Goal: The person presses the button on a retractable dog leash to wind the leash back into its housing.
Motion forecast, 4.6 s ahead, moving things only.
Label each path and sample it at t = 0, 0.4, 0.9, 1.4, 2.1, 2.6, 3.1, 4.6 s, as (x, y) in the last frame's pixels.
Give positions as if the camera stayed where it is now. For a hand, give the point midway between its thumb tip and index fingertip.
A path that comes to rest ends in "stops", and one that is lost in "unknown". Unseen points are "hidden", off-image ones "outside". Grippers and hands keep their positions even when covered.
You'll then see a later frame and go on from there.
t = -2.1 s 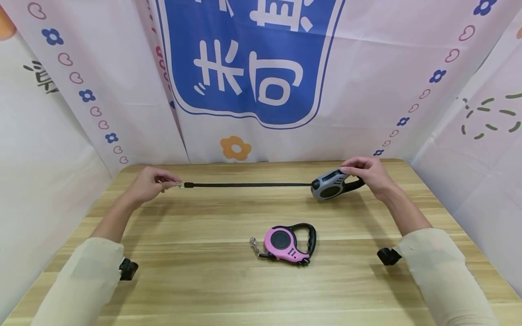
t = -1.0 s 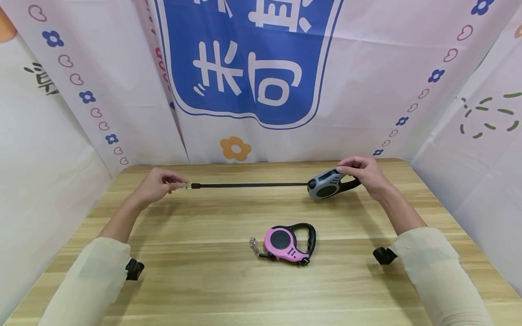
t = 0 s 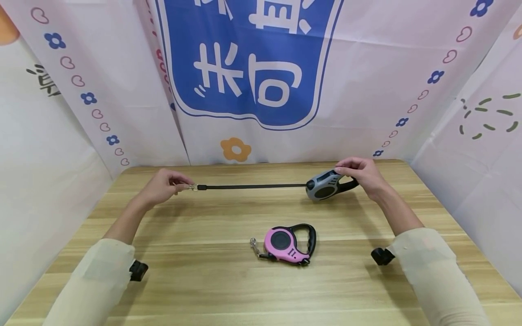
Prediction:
grey retractable dog leash: (325, 185) (326, 185) (324, 185) (323, 186) (320, 185) (317, 184) (316, 185) (310, 186)
left hand: (184, 186) (186, 185) (188, 186) (191, 185) (194, 186) (198, 187) (200, 186) (209, 185)
right hand: (328, 168) (328, 169) (327, 169) (325, 169) (322, 169) (320, 168) (319, 168) (313, 169)

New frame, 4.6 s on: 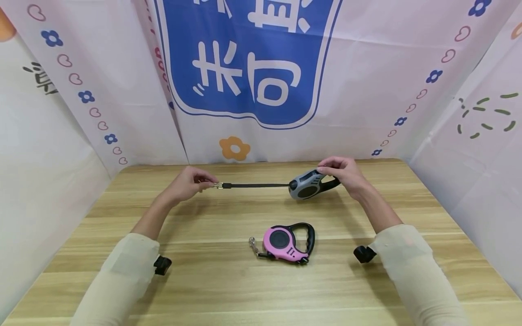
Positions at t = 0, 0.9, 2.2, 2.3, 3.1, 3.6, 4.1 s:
grey retractable dog leash: (309, 185) (306, 185) (302, 185) (303, 185) (300, 185) stops
left hand: (208, 184) (211, 185) (220, 186) (221, 186) (224, 187) stops
right hand: (312, 168) (309, 168) (305, 168) (305, 169) (302, 169) stops

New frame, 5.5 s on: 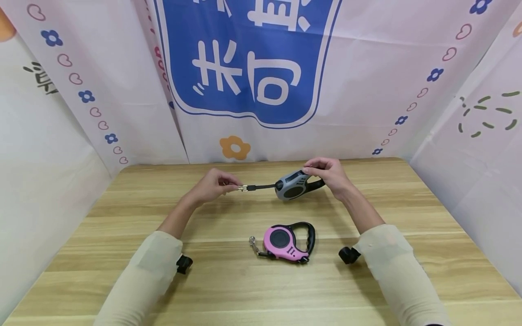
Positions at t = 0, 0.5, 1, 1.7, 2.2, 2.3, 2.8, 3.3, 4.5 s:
left hand: (233, 187) (235, 187) (239, 188) (240, 187) (241, 187) stops

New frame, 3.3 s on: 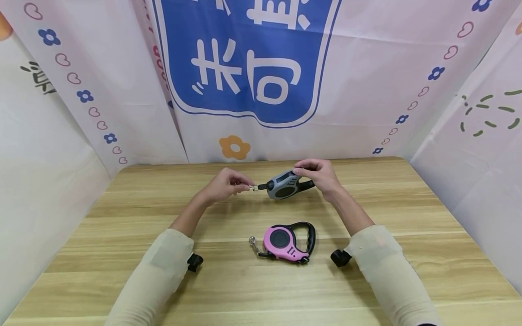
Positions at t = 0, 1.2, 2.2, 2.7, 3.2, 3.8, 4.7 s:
left hand: (243, 186) (245, 188) (247, 191) (247, 193) (235, 193) (222, 193) (209, 192)

